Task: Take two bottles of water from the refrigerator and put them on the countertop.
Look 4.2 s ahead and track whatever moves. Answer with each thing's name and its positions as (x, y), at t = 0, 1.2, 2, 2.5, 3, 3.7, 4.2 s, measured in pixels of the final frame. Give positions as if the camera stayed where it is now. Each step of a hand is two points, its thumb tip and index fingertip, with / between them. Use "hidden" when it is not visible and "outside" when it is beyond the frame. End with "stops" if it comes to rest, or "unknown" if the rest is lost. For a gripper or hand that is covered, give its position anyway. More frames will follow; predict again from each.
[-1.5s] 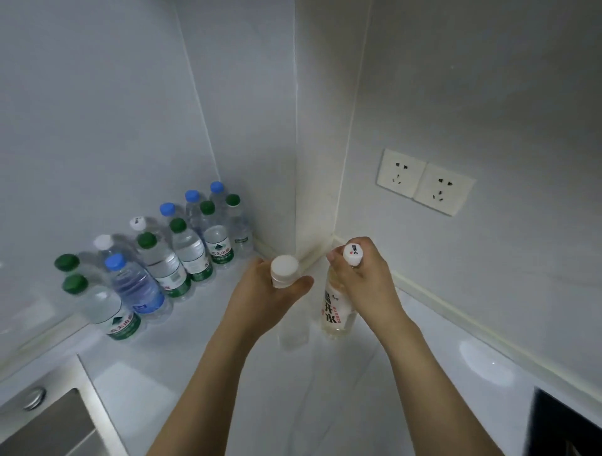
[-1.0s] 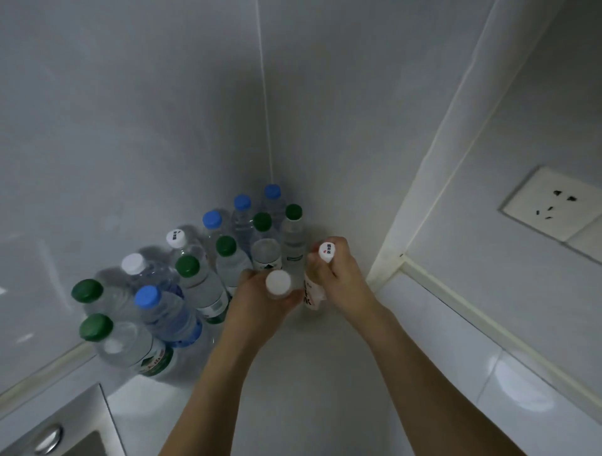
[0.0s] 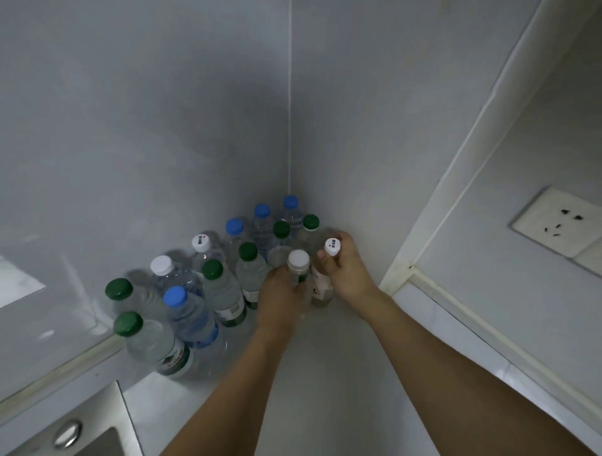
clear bottle with plain white cap: (299, 277) (379, 423) hidden hidden hidden hidden hidden
amber drink bottle with white cap: (324, 279) (422, 401) hidden hidden hidden hidden hidden
left hand: (305, 281)/(301, 279) outside unknown
right hand: (319, 249)/(325, 231) outside unknown

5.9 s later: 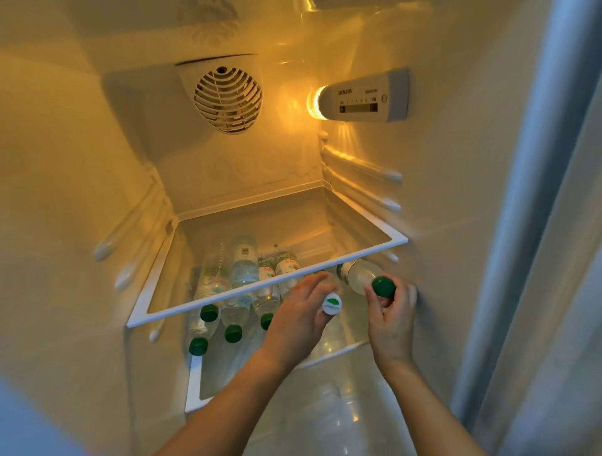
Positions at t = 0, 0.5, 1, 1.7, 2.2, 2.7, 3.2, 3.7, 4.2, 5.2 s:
water bottle with white and green cap: (322, 290) (313, 301) (295, 330) hidden hidden hidden hidden hidden hidden hidden
green-capped water bottle with label: (362, 276) (365, 278) (358, 309) outside hidden hidden hidden hidden hidden hidden
left hand: (333, 305)/(336, 285) (321, 303)/(309, 281) (284, 306)/(288, 303) unknown
right hand: (368, 286)/(379, 275) (356, 264)/(372, 260) (362, 266)/(360, 273) outside unknown

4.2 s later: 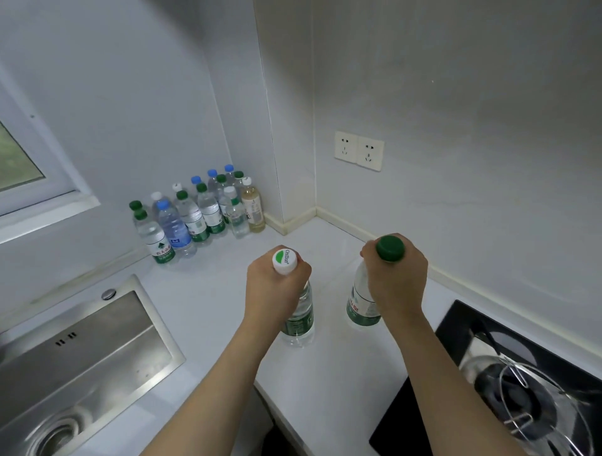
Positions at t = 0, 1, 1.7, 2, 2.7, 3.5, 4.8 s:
water bottle with white and green cap: (296, 308) (195, 211) (184, 205) (188, 211) (197, 219) (195, 215) hidden
green-capped water bottle with label: (369, 292) (234, 207) (214, 212) (214, 209) (213, 208) (214, 209) hidden
left hand: (303, 267)/(297, 271) (208, 205)/(201, 211) (199, 206)/(195, 210) (206, 220)/(196, 219) (211, 236)/(202, 234) (273, 236)/(265, 232) unknown
right hand: (372, 245)/(372, 254) (227, 188)/(233, 193) (208, 201)/(213, 206) (208, 199)/(215, 205) (206, 200)/(218, 199) (297, 234)/(311, 224) unknown

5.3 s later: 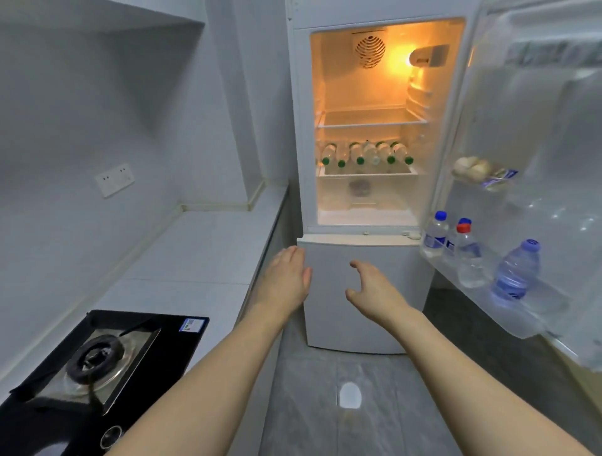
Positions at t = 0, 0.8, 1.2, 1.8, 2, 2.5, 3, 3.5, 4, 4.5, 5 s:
left hand: (307, 266)/(301, 251) (332, 185)/(327, 177) (339, 172)/(334, 166) (347, 153)/(344, 155) (348, 154)/(344, 158) (348, 159)/(343, 162) (346, 162)/(343, 165) (345, 137)/(340, 142) (351, 120)/(346, 122) (349, 131)/(347, 135) (339, 137)/(338, 143)
right hand: (349, 288)/(353, 260) (366, 200)/(370, 188) (361, 184)/(366, 174) (364, 157)/(367, 157) (361, 157)/(366, 154) (356, 157)/(363, 152) (357, 161)/(362, 156) (365, 136)/(370, 134) (372, 122)/(378, 124) (372, 128)/(373, 128) (363, 136)/(365, 139)

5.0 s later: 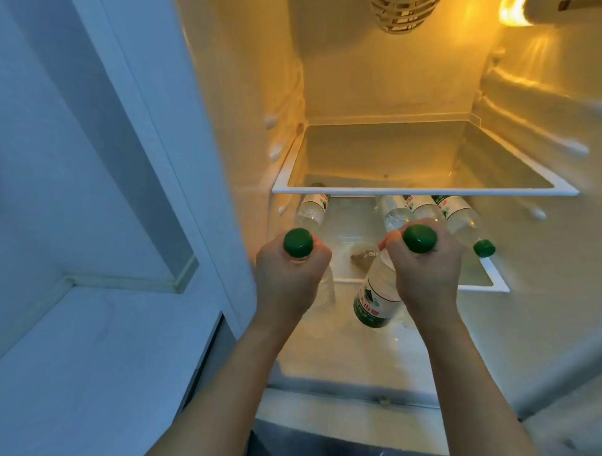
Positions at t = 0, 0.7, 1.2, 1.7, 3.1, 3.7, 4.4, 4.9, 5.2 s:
green-capped water bottle without label: (315, 287) (196, 428) outside hidden hidden hidden hidden hidden hidden
green-capped water bottle with label: (386, 285) (287, 368) outside hidden hidden hidden hidden hidden hidden
left hand: (319, 244)/(318, 254) (192, 364)/(197, 370) outside unknown
right hand: (388, 233)/(393, 240) (262, 317)/(269, 322) outside unknown

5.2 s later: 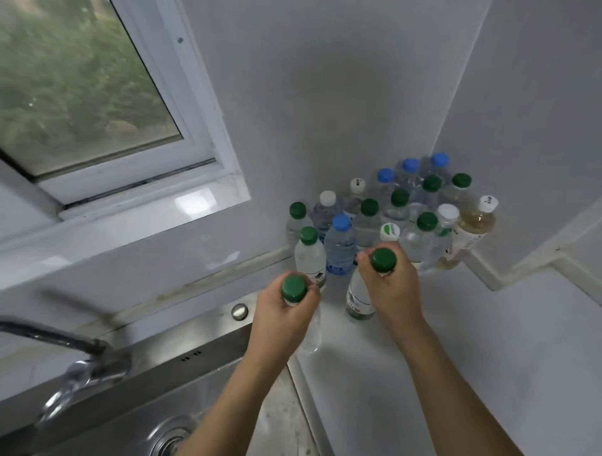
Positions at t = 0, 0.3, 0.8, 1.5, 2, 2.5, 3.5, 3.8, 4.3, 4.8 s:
green-capped water bottle without label: (304, 322) (299, 296) (303, 298) (321, 286) (324, 297) (322, 328) hidden hidden hidden hidden
green-capped water bottle with label: (365, 289) (348, 275) (350, 277) (348, 276) (348, 277) (348, 277) hidden hidden hidden hidden
left hand: (316, 288)/(315, 292) (316, 281)/(312, 277) (323, 296)/(310, 282) (337, 281)/(327, 280) (340, 304)/(328, 299) (435, 428)/(420, 370) unknown
right hand: (358, 253)/(366, 259) (340, 251)/(346, 254) (339, 269)/(359, 256) (340, 299)/(352, 303) (362, 324)/(377, 307) outside unknown

